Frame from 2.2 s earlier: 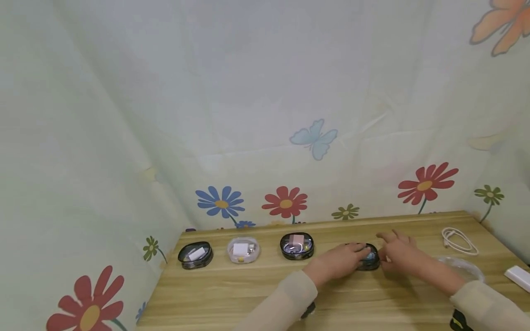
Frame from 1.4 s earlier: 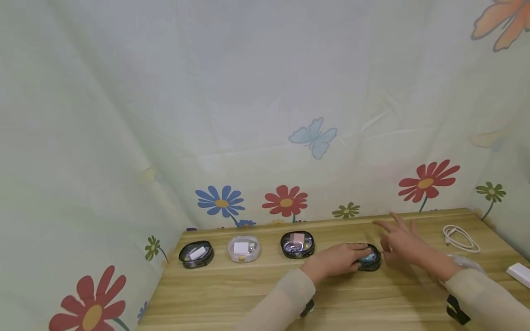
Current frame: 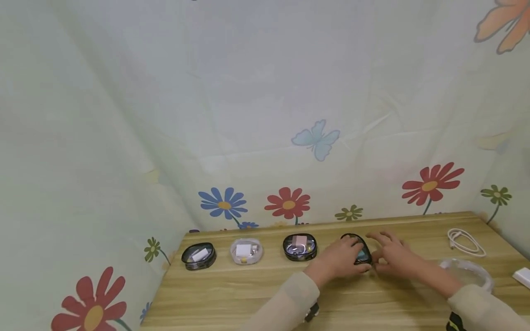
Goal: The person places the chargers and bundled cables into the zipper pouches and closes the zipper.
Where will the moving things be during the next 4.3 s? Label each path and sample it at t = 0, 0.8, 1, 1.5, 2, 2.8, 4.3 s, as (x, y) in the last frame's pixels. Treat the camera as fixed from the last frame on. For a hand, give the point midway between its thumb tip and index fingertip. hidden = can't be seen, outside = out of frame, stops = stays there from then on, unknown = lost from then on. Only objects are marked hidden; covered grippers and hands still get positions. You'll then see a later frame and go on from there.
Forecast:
black zipper pouch with teal charger: (358, 251) (359, 254) (359, 254) (357, 253) (350, 242) (351, 244) (352, 249)
left hand: (358, 252) (357, 256) (357, 257) (357, 259) (340, 245) (349, 241) (353, 250)
right hand: (366, 264) (370, 259) (368, 253) (358, 239) (361, 252) (356, 260) (361, 254)

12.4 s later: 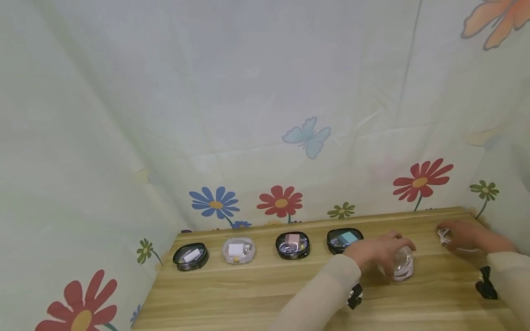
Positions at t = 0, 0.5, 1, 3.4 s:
coiled white cable: (454, 240) (451, 239) (448, 237) (424, 242)
left hand: (395, 262) (399, 254) stops

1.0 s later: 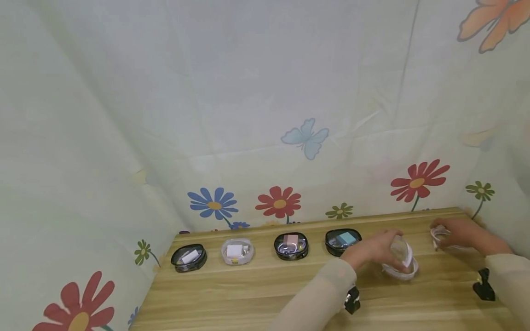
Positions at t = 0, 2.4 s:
coiled white cable: (445, 237) (422, 242)
right hand: (426, 236) (411, 240)

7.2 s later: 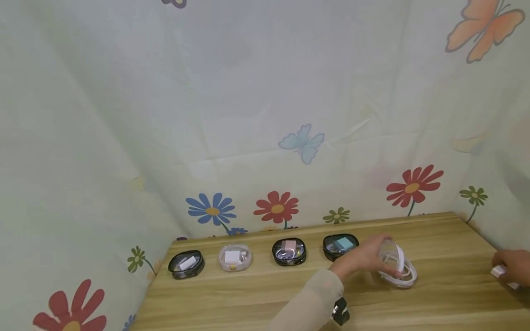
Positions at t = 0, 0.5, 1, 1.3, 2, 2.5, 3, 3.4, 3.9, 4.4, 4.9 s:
white charger: hidden hidden (455, 265) (425, 260) hidden hidden hidden (395, 260) stops
left hand: (388, 253) (390, 253) (392, 254) (390, 253) (385, 250) (386, 250) (387, 251) (392, 253) (399, 263) (382, 260) (388, 265)

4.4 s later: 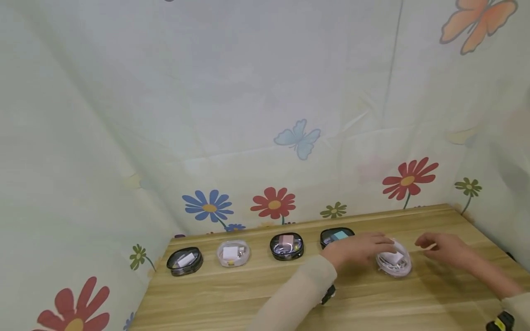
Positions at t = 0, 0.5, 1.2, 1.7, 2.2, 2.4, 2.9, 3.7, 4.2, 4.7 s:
white clear zipper pouch: (393, 258) (396, 258) (391, 255) (386, 252) stops
left hand: (378, 253) (384, 258) (386, 259) (385, 257) (386, 255) (385, 258) (385, 266) (378, 257) (386, 259) (384, 262)
right hand: (411, 246) (410, 250) (398, 266) (395, 259) (393, 258) (397, 256) (394, 243) (395, 257) (393, 267) (393, 262)

